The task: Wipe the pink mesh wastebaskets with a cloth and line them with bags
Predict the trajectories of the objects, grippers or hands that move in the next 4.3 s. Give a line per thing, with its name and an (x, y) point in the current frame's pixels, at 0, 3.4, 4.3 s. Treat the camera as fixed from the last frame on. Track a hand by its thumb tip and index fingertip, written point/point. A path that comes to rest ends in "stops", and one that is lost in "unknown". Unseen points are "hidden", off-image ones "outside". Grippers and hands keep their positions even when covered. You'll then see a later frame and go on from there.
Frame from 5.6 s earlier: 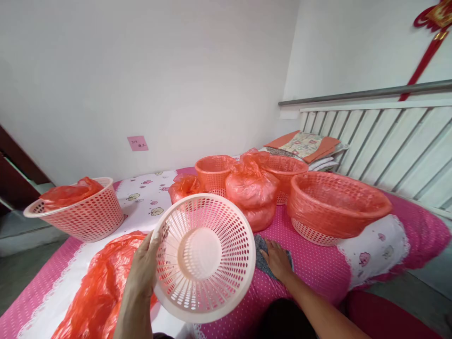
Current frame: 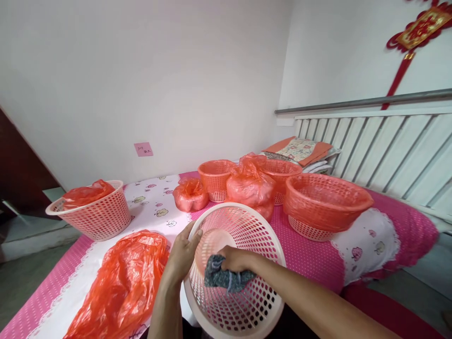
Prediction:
grey cleaning cloth: (225, 274) (208, 270) (205, 271)
right hand: (225, 269)/(221, 268) (196, 258)/(196, 254) (198, 252)/(196, 253)

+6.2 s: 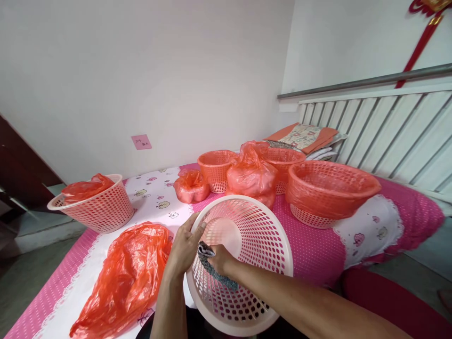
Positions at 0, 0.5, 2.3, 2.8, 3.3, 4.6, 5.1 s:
pale pink mesh wastebasket: (239, 260) (239, 258) (237, 247) (238, 245) (237, 244) (240, 249) (239, 249)
grey cleaning cloth: (213, 266) (212, 285) (213, 240) (213, 246) (210, 259) hidden (216, 253)
right hand: (203, 259)/(202, 259) (220, 297)/(204, 294) (200, 224)/(202, 226) (200, 235)/(200, 235) (215, 270)/(201, 268) unknown

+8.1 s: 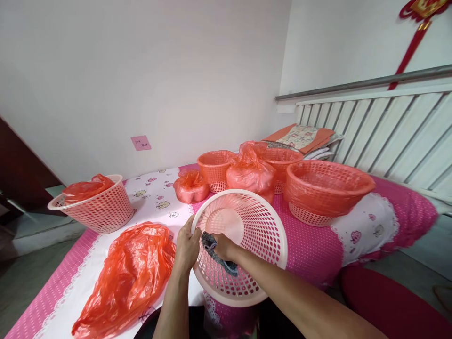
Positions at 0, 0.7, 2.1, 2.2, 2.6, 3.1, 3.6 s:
grey cleaning cloth: (215, 252) (222, 290) hidden hidden (216, 257) (226, 298) (249, 291)
left hand: (201, 228)/(206, 214) (201, 227)/(205, 218) (212, 219)/(215, 212) (213, 219)/(215, 211) (210, 219)/(211, 212) (210, 220)/(213, 213) (216, 224)/(211, 215)
right hand: (210, 250)/(208, 249) (219, 289)/(219, 285) unknown

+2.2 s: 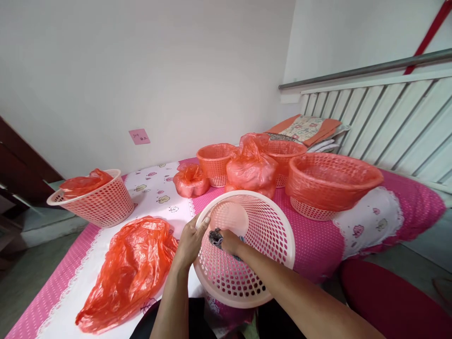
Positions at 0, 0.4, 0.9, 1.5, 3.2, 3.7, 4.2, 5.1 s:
grey cleaning cloth: hidden (215, 251) (224, 294) (248, 286) (218, 240) (219, 266) (219, 292) (227, 228)
left hand: (210, 215)/(214, 207) (207, 215)/(210, 207) (208, 217)/(211, 208) (213, 220)/(210, 211) (207, 229)/(212, 211) (209, 223)/(209, 210) (209, 221)/(209, 211) (209, 226)/(212, 212)

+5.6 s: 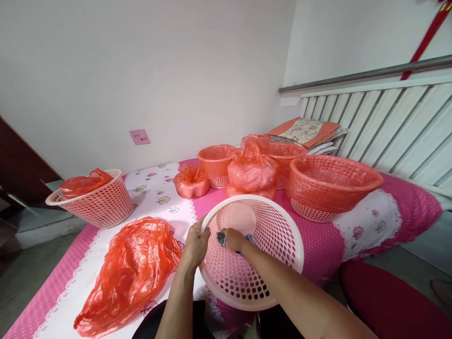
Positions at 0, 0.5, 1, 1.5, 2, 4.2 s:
pale pink mesh wastebasket: (250, 250) (248, 252) (248, 251) (249, 251) (247, 240) (250, 245)
grey cleaning cloth: (225, 238) (223, 256) (221, 285) (256, 293) (245, 285) (229, 259)

